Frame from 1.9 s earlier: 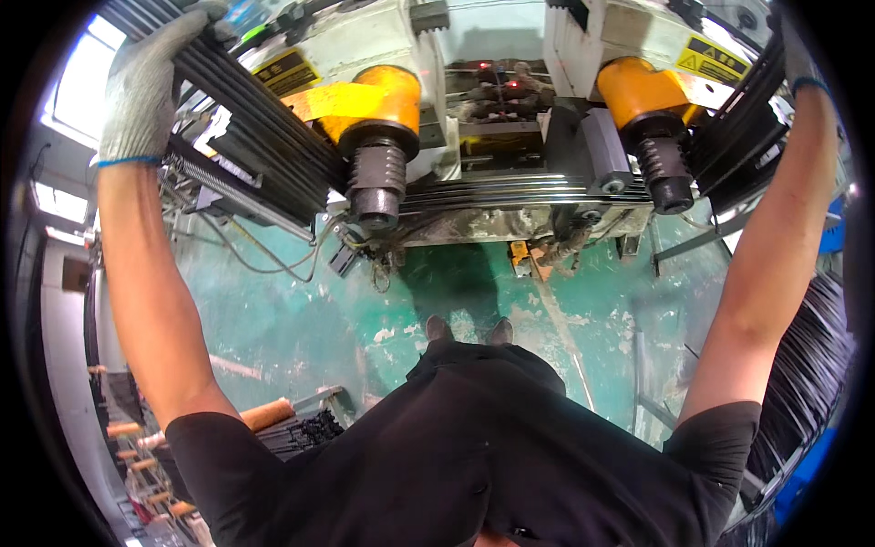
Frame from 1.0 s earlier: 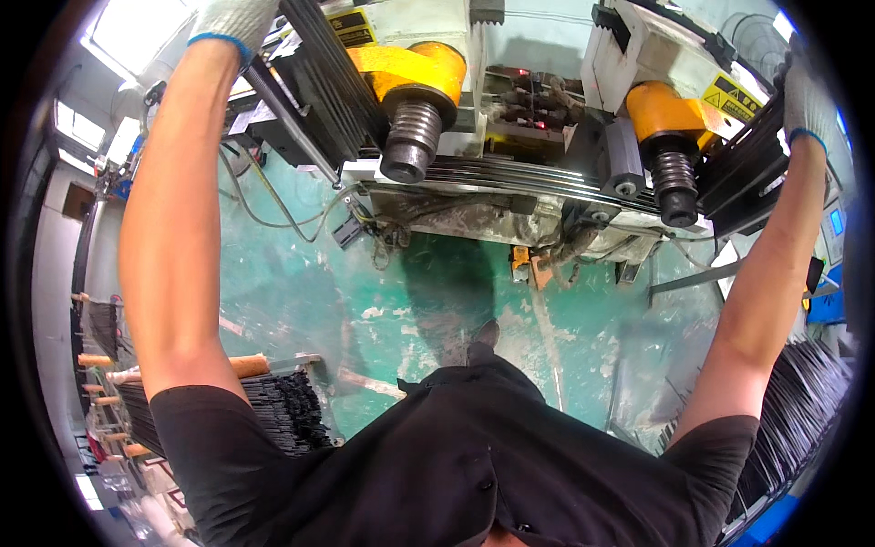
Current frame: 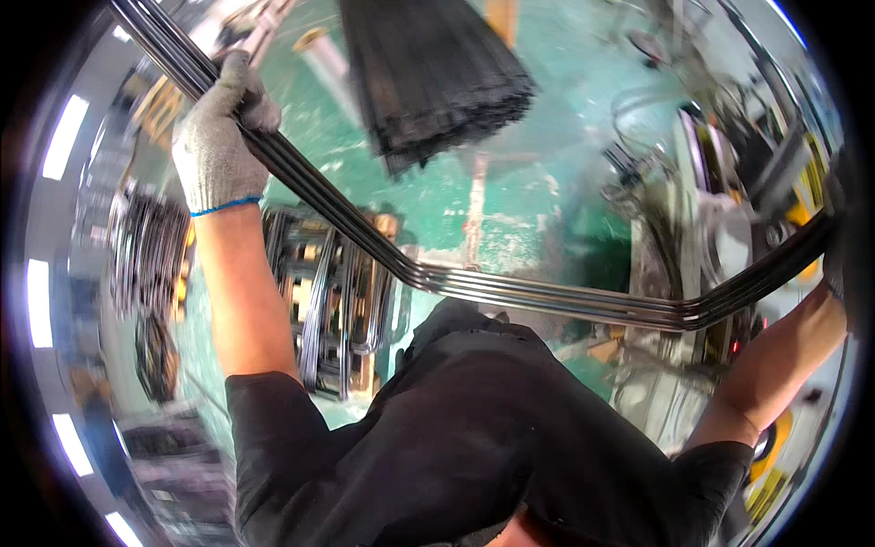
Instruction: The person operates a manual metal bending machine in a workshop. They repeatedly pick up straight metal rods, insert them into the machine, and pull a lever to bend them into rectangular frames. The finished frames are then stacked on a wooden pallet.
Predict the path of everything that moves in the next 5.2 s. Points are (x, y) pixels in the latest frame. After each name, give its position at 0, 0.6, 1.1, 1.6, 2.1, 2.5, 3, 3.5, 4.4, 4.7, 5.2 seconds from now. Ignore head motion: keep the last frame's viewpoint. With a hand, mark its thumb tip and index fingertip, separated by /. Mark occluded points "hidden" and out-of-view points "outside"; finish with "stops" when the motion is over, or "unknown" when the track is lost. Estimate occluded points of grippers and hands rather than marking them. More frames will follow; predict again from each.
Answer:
bundle of dark metal tubes: (547, 297) (391, 343) (402, 355) (393, 315) (398, 311) (386, 314) (387, 296) (387, 296) hidden hidden hidden
bundle of dark metal tubes: hidden hidden hidden hidden hidden hidden hidden hidden (409, 54) (420, 67) (398, 69)
left hand: (236, 62)/(251, 63) (207, 333)/(215, 344) (288, 385)/(295, 389) (316, 363)/(317, 365) (337, 351)/(336, 352) (340, 349)/(342, 348) (345, 319)/(345, 316) (353, 265)/(354, 263) (383, 91)/(390, 93) (416, 87)/(422, 90) (335, 131)/(340, 131)

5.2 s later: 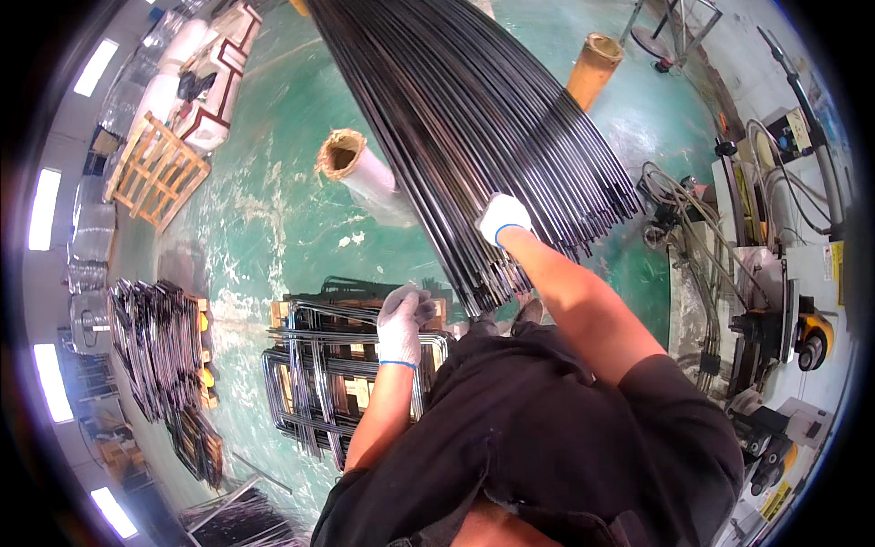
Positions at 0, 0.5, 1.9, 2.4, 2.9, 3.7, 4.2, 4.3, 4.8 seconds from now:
bundle of dark metal tubes: (458, 164) (486, 175) (752, 361) (778, 333) (787, 318) (779, 323) (778, 321) (778, 308) (769, 274)
left hand: (414, 295)/(416, 287) (459, 229)/(464, 229) (796, 232)/(797, 227) (786, 213)/(785, 220) (776, 160)/(777, 172) (783, 226)/(781, 237) (783, 227)/(781, 233) (786, 237)/(782, 246) (736, 99)/(742, 112)
right hand: (487, 215)/(493, 212) (549, 310)/(570, 295) (705, 459)/(706, 451) (766, 409)/(763, 406) (776, 414)/(773, 413) (779, 390)/(775, 388) (763, 433)/(758, 433) (762, 435)/(759, 426) (678, 429)/(669, 419)

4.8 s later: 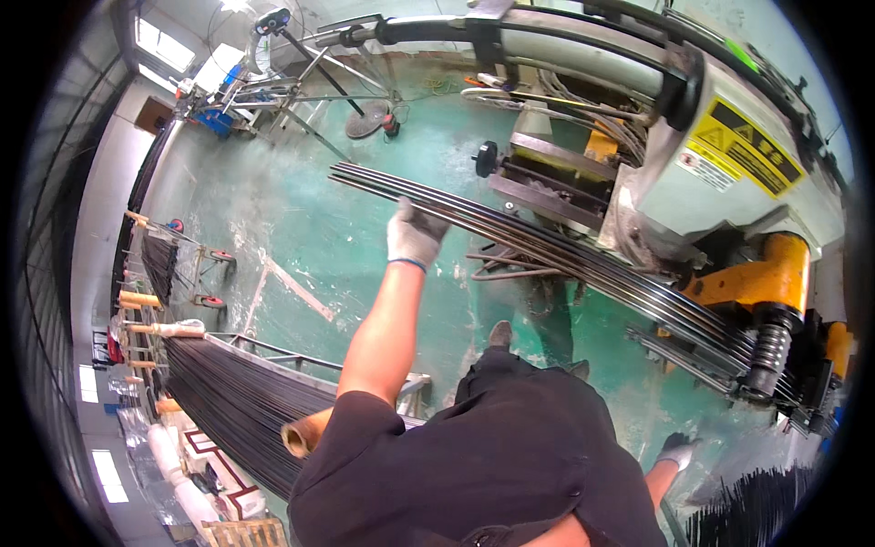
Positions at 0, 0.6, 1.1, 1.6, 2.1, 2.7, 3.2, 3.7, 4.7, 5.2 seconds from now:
bundle of dark metal tubes: (643, 294) (644, 302) (703, 339) (682, 363) (693, 343) (735, 323) (757, 342) (765, 351) (800, 407) (799, 403)
left hand: (398, 199)/(420, 194) (345, 169)/(349, 162) (317, 169)/(337, 167) (504, 272)/(513, 277) (575, 316)/(581, 303) (562, 314)/(568, 305) (580, 258)/(604, 250) (649, 128)/(629, 113) unknown
right hand: (699, 437)/(688, 429) (614, 456)/(623, 454) (646, 401)/(637, 404) (680, 413)/(672, 418) (679, 435)/(669, 440) (652, 458)/(642, 461) (687, 436)/(680, 438) (772, 438)/(768, 435) (798, 369)/(796, 359) (800, 363)/(797, 351)

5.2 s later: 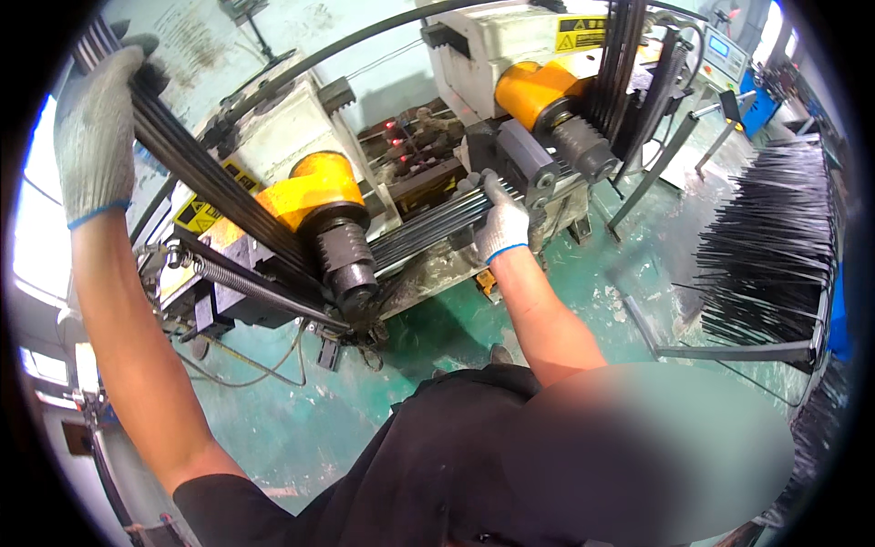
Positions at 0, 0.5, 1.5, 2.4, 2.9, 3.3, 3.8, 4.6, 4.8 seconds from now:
bundle of dark metal tubes: (435, 226) (434, 224) (441, 237) (439, 236) (507, 292) (518, 451) (523, 545) (570, 487) (573, 479)
left hand: (132, 52)/(144, 42) (139, 50)/(151, 43) (141, 163)/(137, 145) (158, 162)/(151, 156) unknown
right hand: (491, 175)/(484, 172) (493, 174)/(484, 172) (491, 190)/(483, 188) (492, 186)/(479, 186) (565, 245)/(544, 261) (481, 396)/(483, 403) outside (561, 503)/(558, 495) (562, 495)/(559, 488)

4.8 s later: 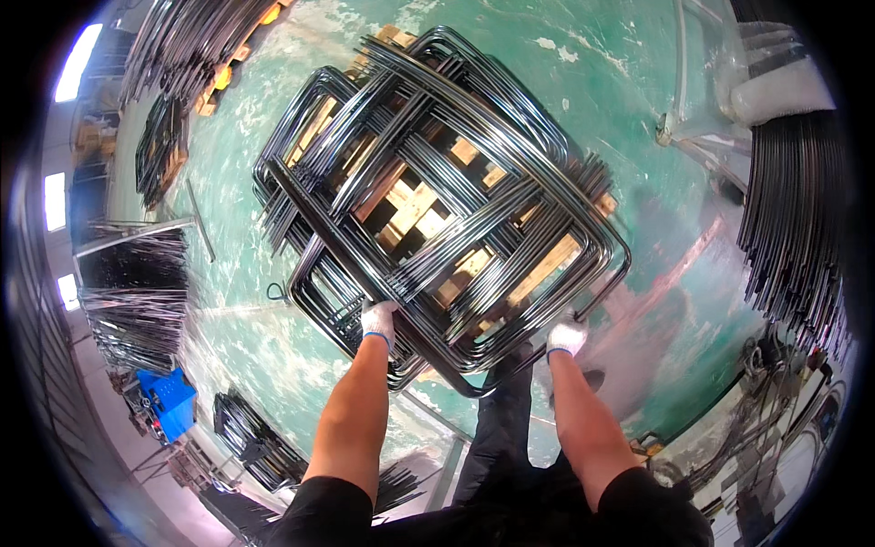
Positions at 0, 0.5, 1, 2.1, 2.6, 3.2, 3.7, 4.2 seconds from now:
bundle of dark metal tubes: (563, 335) (553, 310) (622, 350) hidden hidden hidden hidden hidden
left hand: (395, 304)/(386, 294) (477, 375)/(478, 366) (579, 287)/(562, 265) unknown
right hand: (571, 305)/(576, 310) (673, 352)/(707, 325) (836, 212)/(839, 226) unknown

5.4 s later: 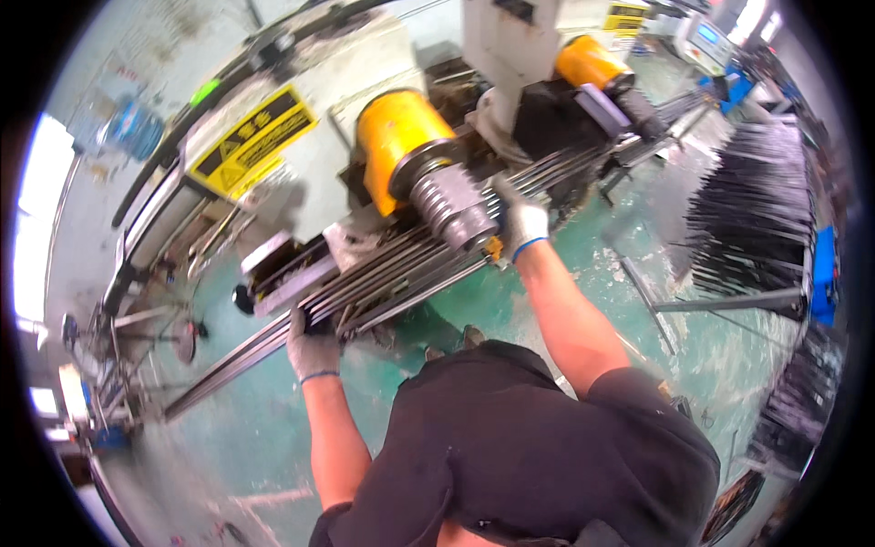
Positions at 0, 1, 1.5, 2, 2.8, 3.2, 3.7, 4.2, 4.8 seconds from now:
bundle of dark metal tubes: (437, 243) (404, 253) (379, 275) (444, 238) (505, 243) (492, 215) (493, 178) (479, 177) (489, 175)
left hand: (289, 310)/(301, 296) (261, 338)/(272, 322) (178, 415)/(182, 403) (170, 413)/(179, 400) (349, 340)/(351, 329) (402, 314)/(393, 299) (331, 319)/(338, 309) (259, 331)/(277, 314) (134, 319)/(146, 294)
right hand: (503, 176)/(505, 177) (559, 146)/(546, 156) (575, 250)/(568, 254) (545, 331)/(552, 328) (576, 283)/(578, 292) (593, 297)/(592, 305) (605, 291)/(602, 297) (595, 228)/(588, 233) (612, 175)/(603, 177)

